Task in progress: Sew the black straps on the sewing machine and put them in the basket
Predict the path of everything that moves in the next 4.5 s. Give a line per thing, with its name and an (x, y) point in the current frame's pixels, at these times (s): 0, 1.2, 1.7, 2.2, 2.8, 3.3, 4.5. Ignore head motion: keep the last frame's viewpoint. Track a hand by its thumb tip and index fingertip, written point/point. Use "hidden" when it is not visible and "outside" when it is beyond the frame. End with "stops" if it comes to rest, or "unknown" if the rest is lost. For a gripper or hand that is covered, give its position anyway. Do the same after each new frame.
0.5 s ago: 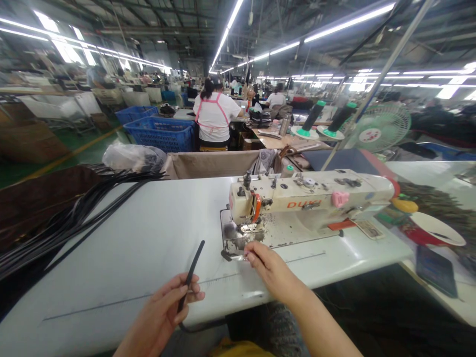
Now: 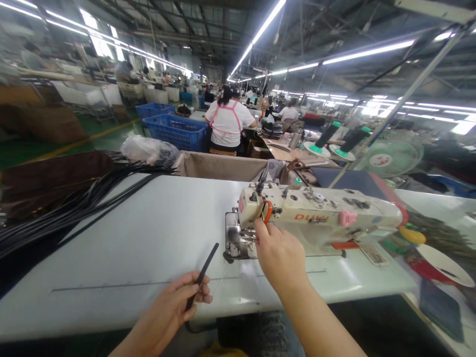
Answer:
black strap: (193, 296) (196, 298) (197, 301) (191, 306) (196, 302) (198, 304) (199, 305)
small thread snips: (253, 236) (254, 242) (254, 244) (247, 265) (221, 283) stops
left hand: (205, 284)/(208, 282) (207, 285)/(214, 285) (210, 286)/(216, 286) (204, 290)/(210, 287) (203, 284)/(209, 274) (208, 289)/(214, 281) (208, 283)/(213, 293)
right hand: (264, 234)/(258, 224) (265, 232)/(257, 223) (267, 239)/(255, 230) (246, 272)/(246, 270) (223, 288)/(226, 291) (221, 285)/(224, 287) (223, 284)/(224, 287)

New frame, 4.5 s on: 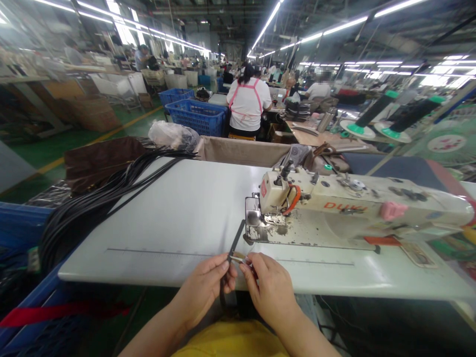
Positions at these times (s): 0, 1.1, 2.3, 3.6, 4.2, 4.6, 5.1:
black strap: (224, 278) (229, 282) (232, 267) (234, 274) (235, 271) (267, 269) (271, 259)
small thread snips: (240, 260) (249, 263) (254, 267) (247, 259) (260, 262) (269, 263) (278, 265)
left hand: (232, 261)/(236, 270) (241, 267)/(247, 269) (240, 265)/(244, 270) (239, 262)/(243, 270) (243, 257)/(242, 256) (255, 266)/(264, 260) (227, 235)/(220, 218)
right hand: (245, 263)/(246, 265) (237, 264)/(243, 271) (240, 268)/(246, 275) (249, 261)/(252, 272) (258, 270)/(255, 280) (269, 272)/(269, 287) (277, 266)/(268, 252)

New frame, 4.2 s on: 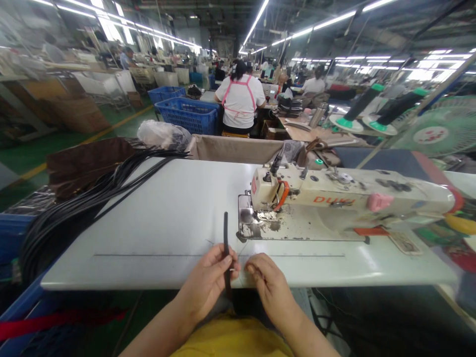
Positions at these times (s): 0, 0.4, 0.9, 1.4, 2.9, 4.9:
black strap: (227, 270) (260, 266) (264, 255) (263, 249) (259, 241) (235, 181)
small thread snips: (253, 258) (262, 259) (271, 261) (268, 267) (261, 260) (258, 258)
left hand: (235, 255)/(234, 254) (248, 263)/(257, 256) (220, 234)/(213, 217) (251, 240)/(245, 214) (250, 235)/(253, 219) (226, 167)/(224, 171)
right hand: (250, 267)/(247, 277) (262, 268)/(262, 282) (270, 262)/(261, 248) (266, 264)/(262, 246) (263, 259)/(260, 241) (263, 263)/(259, 239)

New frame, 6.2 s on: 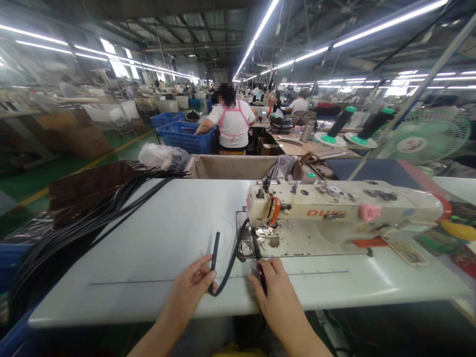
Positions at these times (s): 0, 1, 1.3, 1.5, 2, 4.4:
black strap: (237, 248) (235, 250) (236, 250) (236, 250) (229, 252) (262, 289)
small thread snips: (257, 275) (228, 271) (231, 272) (228, 274) (251, 274) (379, 279)
left hand: (216, 270)/(213, 257) (218, 282)/(220, 265) (219, 282)/(218, 260) (220, 283)/(220, 261) (202, 255)/(205, 243) (234, 297)/(247, 275)
right hand: (255, 272)/(255, 265) (233, 275)/(232, 280) (235, 276)/(235, 281) (234, 275)/(233, 282) (252, 275)/(257, 285) (364, 259)/(353, 244)

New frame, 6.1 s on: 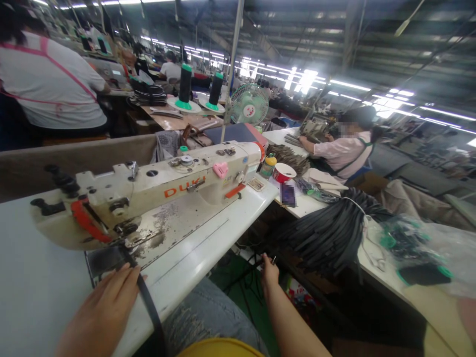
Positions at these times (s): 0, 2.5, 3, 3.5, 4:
black strap: (147, 300) (71, 204) (70, 197) (77, 193) (84, 190)
black strap: (251, 270) (238, 243) (232, 232) (176, 274) (149, 286)
small thread snips: (274, 260) (250, 235) (236, 252) hidden hidden
left hand: (126, 291)/(138, 267) (124, 273)/(137, 259) (126, 267)/(131, 250) (106, 255)/(111, 238) (114, 224)/(107, 208)
right hand: (264, 251)/(262, 254) (234, 234)/(239, 235) (219, 249)/(224, 243) (185, 293)/(180, 282) (160, 297)/(147, 281)

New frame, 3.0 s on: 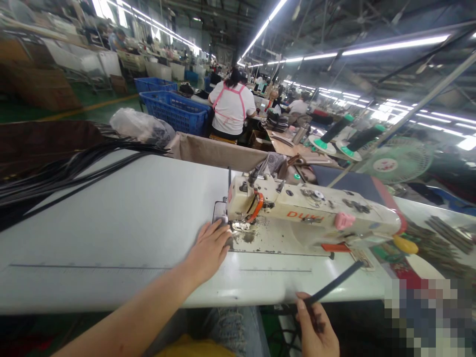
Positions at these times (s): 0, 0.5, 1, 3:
black strap: (320, 296) (253, 283) (234, 273) (233, 244)
left hand: (226, 244)/(232, 234) (219, 225)/(224, 216) (229, 207)/(231, 194) unknown
right hand: (300, 300)/(299, 296) (256, 309)/(251, 292) (238, 291)/(233, 266) (233, 259)/(229, 262)

